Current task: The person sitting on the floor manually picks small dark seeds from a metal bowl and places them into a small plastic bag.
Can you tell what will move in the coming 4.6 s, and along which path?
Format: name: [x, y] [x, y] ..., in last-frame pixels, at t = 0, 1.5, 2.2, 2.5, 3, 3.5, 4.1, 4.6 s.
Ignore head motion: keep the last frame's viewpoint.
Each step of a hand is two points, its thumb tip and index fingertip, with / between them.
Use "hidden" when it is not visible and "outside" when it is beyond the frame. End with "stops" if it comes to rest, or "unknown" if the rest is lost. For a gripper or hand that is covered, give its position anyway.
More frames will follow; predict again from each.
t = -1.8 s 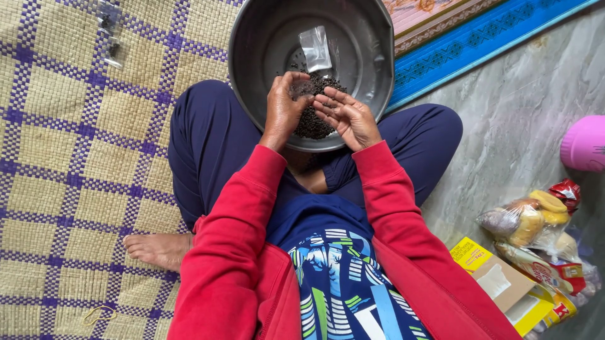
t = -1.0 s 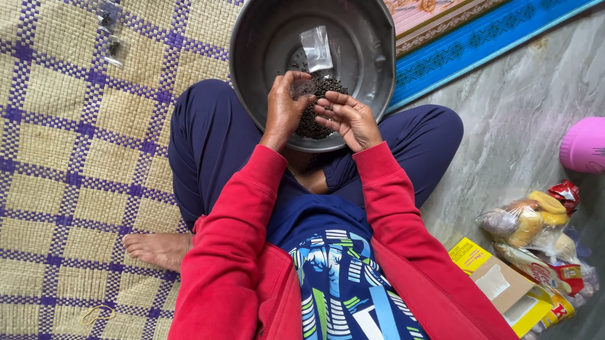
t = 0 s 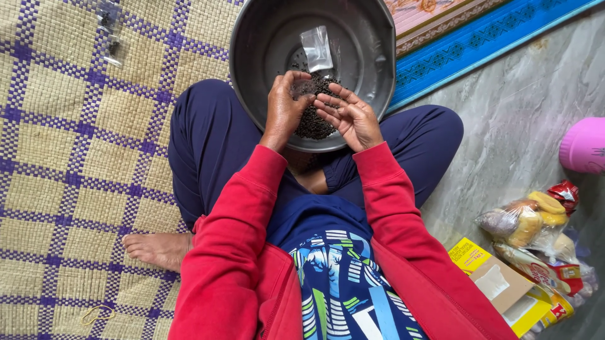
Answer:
small clear plastic seed bag: [303, 90] [303, 90] [305, 90] [306, 93] [311, 97] [317, 105] stops
left hand: [314, 99]/[309, 78] [313, 98]/[309, 78] [315, 99]/[310, 80] [316, 102]/[311, 82] [320, 109]/[317, 88] [324, 119]/[322, 97] [326, 121]/[324, 98] [331, 118]/[325, 96]
right hand: [341, 112]/[334, 87] [339, 109]/[334, 88] [335, 110]/[333, 91] [334, 111]/[333, 93] [336, 113]/[335, 93] [340, 106]/[335, 89] [337, 105]/[325, 90] [323, 111]/[326, 101]

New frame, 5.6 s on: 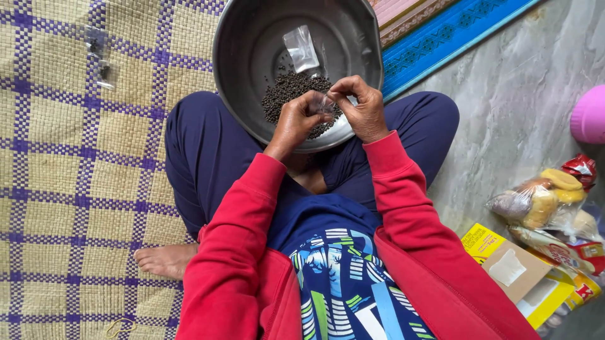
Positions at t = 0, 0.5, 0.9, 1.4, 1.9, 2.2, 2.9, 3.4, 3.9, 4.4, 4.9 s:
small clear plastic seed bag: [322, 105] [320, 99] [321, 97] [319, 99] [316, 98] [320, 100] [319, 100] [319, 103] [331, 100] [315, 111] [195, 76]
left hand: [332, 120]/[328, 104] [320, 99]/[322, 96] [312, 94]/[312, 91] [305, 85]/[314, 84] [304, 92]/[311, 86] [313, 93]/[313, 85] [317, 97]/[313, 86] [317, 98]/[318, 92] [297, 96]/[302, 92] [310, 108]/[310, 106] [186, 78]/[187, 72]
right hand: [330, 94]/[333, 90] [323, 101]/[330, 81] [333, 94]/[333, 81] [332, 93]/[332, 88] [331, 95]/[328, 95] [332, 94]/[328, 95] [324, 94]/[324, 88] [322, 95]/[322, 94] [337, 92]/[337, 90] [320, 104]/[321, 103] [337, 93]/[335, 89]

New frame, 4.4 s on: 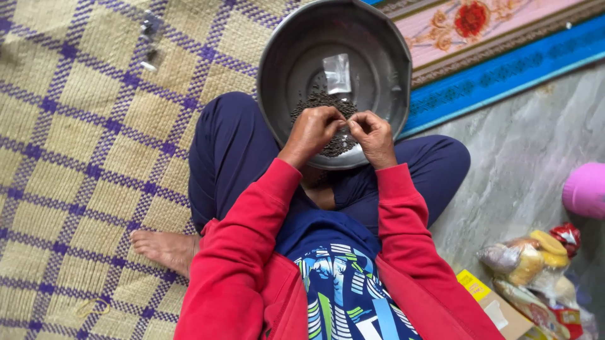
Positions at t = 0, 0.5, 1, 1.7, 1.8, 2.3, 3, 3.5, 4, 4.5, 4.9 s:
small clear plastic seed bag: [344, 129] [242, 76] [167, 41] [167, 46] stops
small clear plastic seed bag: hidden hidden hidden hidden hidden [351, 91] [341, 106] [351, 117] [351, 117] [343, 117] [343, 115]
small clear plastic seed bag: [150, 57] [150, 57] [150, 57] [150, 57] [150, 57] [150, 57] [150, 57] [150, 57] [151, 61] [129, 61] [108, 61]
left hand: [342, 125]/[342, 123] [236, 76]/[239, 71] [166, 50]/[169, 46] [298, 77]/[300, 63] [316, 92]/[317, 79] [335, 109]/[340, 98] [342, 108]/[337, 94] [260, 83]/[253, 64] [164, 78]/[153, 50] [116, 68]/[88, 37] [93, 84]/[60, 74]
right hand: [349, 124]/[350, 123] [365, 117]/[364, 113] [358, 121]/[356, 118] [349, 112]/[349, 108] [353, 105]/[354, 102] [344, 82]/[367, 78] [346, 98]/[349, 96] [356, 101]/[355, 103] [357, 104]/[357, 103] [349, 107]/[349, 106] [348, 106]/[348, 105]

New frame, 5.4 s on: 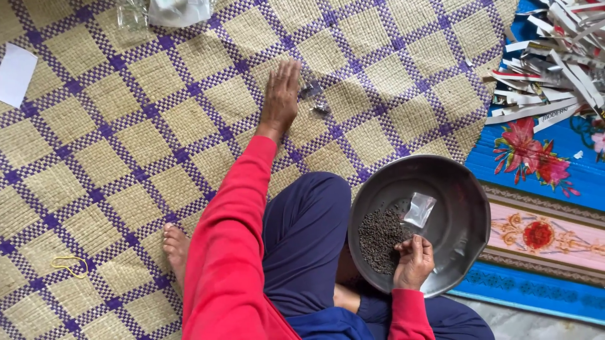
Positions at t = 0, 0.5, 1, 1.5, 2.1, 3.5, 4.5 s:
small clear plastic seed bag: [320, 110] [320, 110] [320, 110] [322, 110] [319, 93] [323, 68] [323, 68]
small clear plastic seed bag: [407, 239] [408, 240] [409, 244] [407, 241] [409, 246] [417, 244] [437, 245]
small clear plastic seed bag: [283, 80] [283, 78] [293, 65] stops
left hand: [287, 88]/[300, 65] [320, 104]/[306, 78] [286, 107]/[270, 85] [325, 139]/[331, 121] [332, 120]/[330, 100] [424, 239]/[431, 233] [446, 242]/[437, 246]
right hand: [419, 239]/[418, 237] [419, 239]/[418, 238] [421, 242]/[420, 241] [420, 240]/[419, 240] [421, 245]/[420, 243] [427, 240]/[422, 239] [444, 248]/[441, 249]

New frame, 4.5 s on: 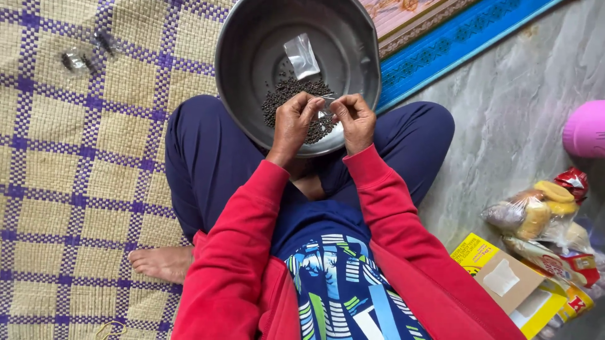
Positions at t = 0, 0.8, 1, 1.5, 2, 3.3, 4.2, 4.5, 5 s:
small clear plastic seed bag: [324, 107] [318, 105] [317, 112] [320, 114] [285, 98] stops
left hand: [323, 100]/[322, 111] [312, 107]/[304, 84] [320, 129]/[322, 88] [323, 127]/[321, 99] [299, 107]/[288, 79] [298, 106]/[281, 81] [299, 106]/[284, 82] stops
right hand: [334, 102]/[336, 104] [330, 107]/[319, 108] [317, 114]/[316, 115] [347, 107]/[337, 106] [289, 131]/[288, 123] [339, 90]/[314, 98] [337, 95]/[317, 98] [327, 111]/[316, 98] [329, 104]/[317, 97]

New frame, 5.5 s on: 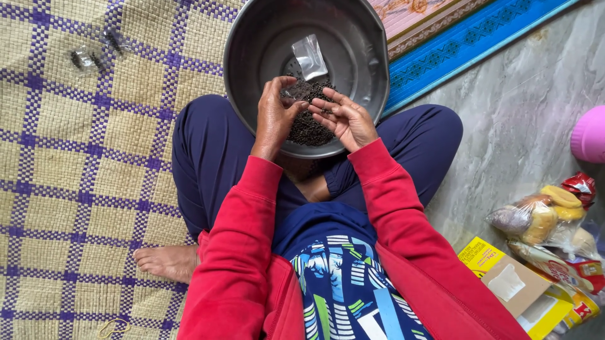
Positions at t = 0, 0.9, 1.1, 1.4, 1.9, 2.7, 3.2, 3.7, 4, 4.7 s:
small clear plastic seed bag: [296, 92] [296, 93] [296, 93] [295, 93] [304, 102] [307, 107] [286, 96] [292, 99] [296, 103] [304, 111]
left hand: [307, 105]/[295, 82] [308, 107]/[295, 83] [309, 107]/[296, 83] [308, 107]/[295, 84] [316, 117]/[307, 91] [319, 123]/[311, 95] [302, 109]/[285, 87] [308, 115]/[292, 92] [310, 119]/[298, 94] [310, 129]/[305, 102]
right hand: [336, 111]/[327, 90] [333, 113]/[328, 92] [331, 114]/[327, 93] [331, 114]/[327, 94] [330, 114]/[331, 98] [334, 101]/[329, 89] [309, 127]/[309, 123] [331, 112]/[330, 109] [337, 107]/[330, 107] [348, 99]/[335, 90]

